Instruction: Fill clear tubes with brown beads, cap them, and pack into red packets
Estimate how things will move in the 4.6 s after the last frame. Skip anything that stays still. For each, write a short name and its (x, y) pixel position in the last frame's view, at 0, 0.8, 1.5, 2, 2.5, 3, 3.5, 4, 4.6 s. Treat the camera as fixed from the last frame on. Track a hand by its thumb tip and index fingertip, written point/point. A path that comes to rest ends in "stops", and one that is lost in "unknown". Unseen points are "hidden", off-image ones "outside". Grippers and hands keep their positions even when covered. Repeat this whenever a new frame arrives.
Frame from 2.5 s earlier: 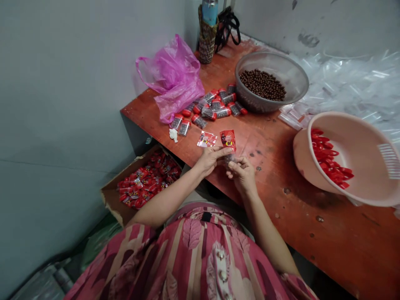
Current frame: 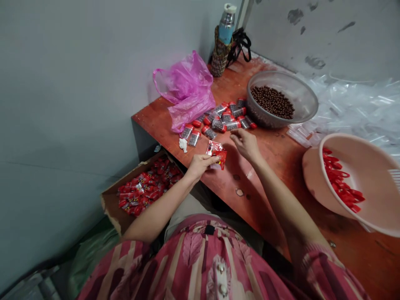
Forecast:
red printed packet: (218, 159) (210, 155) (223, 155) (233, 155) (234, 156) (231, 161) (163, 175) hidden hidden
red-capped tube of brown beads: (233, 126) (247, 149) (231, 168) (237, 168) (237, 168) (232, 168) hidden hidden hidden
left hand: (220, 157)/(215, 162) (209, 150)/(208, 151) (227, 151)/(224, 155) (241, 163)/(235, 157) (243, 165)/(238, 165) (239, 170)/(236, 171) (178, 174)/(181, 170) (214, 152)/(217, 149) (222, 156)/(220, 161)
right hand: (229, 136)/(227, 135) (244, 151)/(247, 149) (228, 173)/(230, 173) (233, 173)/(236, 174) (234, 173)/(237, 174) (235, 177)/(239, 172) (226, 173)/(229, 174) (230, 167)/(232, 170) (223, 154)/(228, 145)

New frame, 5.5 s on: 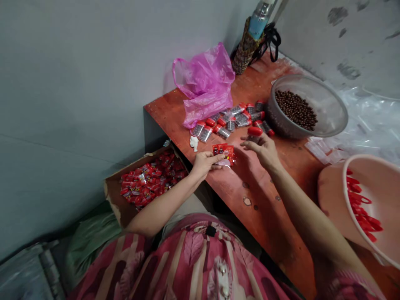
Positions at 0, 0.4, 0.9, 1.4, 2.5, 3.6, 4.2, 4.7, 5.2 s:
red printed packet: (223, 154) (226, 157) (230, 159) (245, 161) (248, 166) (240, 162) (234, 170) hidden hidden
red-capped tube of brown beads: (254, 136) (238, 148) (240, 175) (244, 175) (247, 178) (238, 175) (233, 177) hidden hidden
red printed packet: hidden hidden hidden hidden (241, 170) (241, 170) (241, 170) (241, 170) (251, 165)
left hand: (227, 154)/(220, 159) (226, 156)/(224, 161) (229, 153)/(224, 158) (247, 164)/(242, 162) (255, 175)/(247, 180) (242, 164)/(240, 170) (242, 182)/(239, 182) (237, 176)/(236, 162) (242, 166)/(245, 161)
right hand: (243, 142)/(246, 135) (236, 151)/(244, 151) (240, 182)/(238, 181) (244, 182)/(242, 183) (244, 183)/(244, 186) (241, 185)/(242, 180) (233, 184)/(242, 181) (255, 174)/(255, 176) (248, 162)/(249, 158)

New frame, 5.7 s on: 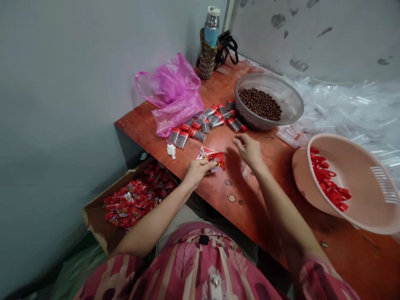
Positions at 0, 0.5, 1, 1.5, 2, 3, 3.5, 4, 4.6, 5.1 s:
red printed packet: (216, 162) (202, 155) (197, 165) (209, 171) (224, 179) (233, 195) (217, 173) (221, 177) (194, 186) hidden
red-capped tube of brown beads: (233, 125) (229, 146) (228, 153) (225, 173) (229, 175) (233, 175) (221, 173) (223, 173) (203, 178) hidden
left hand: (219, 162)/(216, 168) (204, 155)/(203, 161) (204, 155)/(204, 159) (212, 157)/(212, 160) (228, 165)/(225, 166) (231, 182)/(223, 186) (223, 164)/(223, 168) (228, 172)/(227, 174) (207, 181)/(208, 180) (206, 163)/(205, 154)
right hand: (233, 139)/(233, 138) (232, 143)/(237, 141) (229, 156)/(229, 148) (223, 180)/(227, 178) (225, 180)/(231, 177) (234, 169)/(232, 163) (225, 180)/(229, 174) (226, 178)/(227, 175) (213, 181)/(217, 177) (220, 171)/(220, 171)

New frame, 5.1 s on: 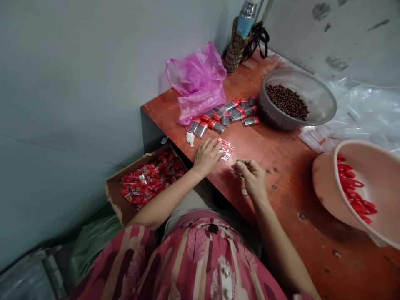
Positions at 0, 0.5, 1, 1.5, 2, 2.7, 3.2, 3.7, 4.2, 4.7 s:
red printed packet: (225, 150) (225, 151) (225, 152) (223, 152) (226, 152) (227, 150) (215, 146) (210, 145) (226, 147) (247, 153)
red-capped tube of brown beads: (251, 121) (251, 121) (251, 121) (251, 121) (251, 121) (251, 121) (250, 121) (252, 121) (235, 163) (242, 163)
left hand: (223, 154)/(222, 145) (220, 149)/(221, 147) (223, 149)/(225, 147) (220, 149)/(224, 148) (223, 151)/(224, 147) (228, 150)/(225, 156) (218, 148)/(215, 153) (213, 142)/(211, 146) (226, 142)/(225, 146) (246, 154)/(243, 155)
right hand: (238, 161)/(238, 163) (232, 150)/(231, 148) (231, 146)/(233, 144) (230, 145)/(232, 143) (236, 149)/(236, 146) (232, 144)/(236, 139) (243, 126)/(249, 127) (249, 125)/(250, 127) (233, 169)/(233, 169) (241, 171)/(240, 172)

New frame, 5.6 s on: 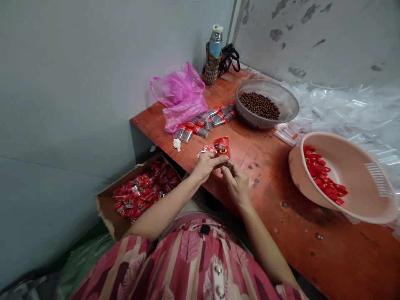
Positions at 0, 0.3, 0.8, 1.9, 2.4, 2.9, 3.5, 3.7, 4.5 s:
red printed packet: (222, 148) (221, 151) (210, 152) hidden hidden hidden hidden hidden hidden
red-capped tube of brown beads: (225, 163) (224, 162) (211, 166) hidden hidden hidden hidden hidden hidden
red printed packet: hidden hidden hidden (206, 156) (212, 153) (206, 160) (180, 161) (182, 154) (213, 150)
red-capped tube of brown beads: (179, 133) (179, 133) (179, 133) (179, 133) (179, 133) (179, 133) (201, 133) (208, 133) (222, 163)
left hand: (229, 157)/(226, 159) (228, 158)/(225, 164) (216, 159)/(217, 163) (183, 168)/(186, 163) (216, 160)/(220, 159) (208, 162)/(203, 171) (186, 160)/(185, 164) (185, 153)/(184, 156) (213, 146)/(214, 153)
right hand: (223, 167)/(223, 169) (223, 166)/(223, 170) (217, 174)/(220, 167) (224, 162)/(225, 166) (227, 162)/(228, 162) (209, 156)/(211, 150) (182, 133)/(187, 128) (205, 138)/(210, 130) (219, 167)/(221, 166)

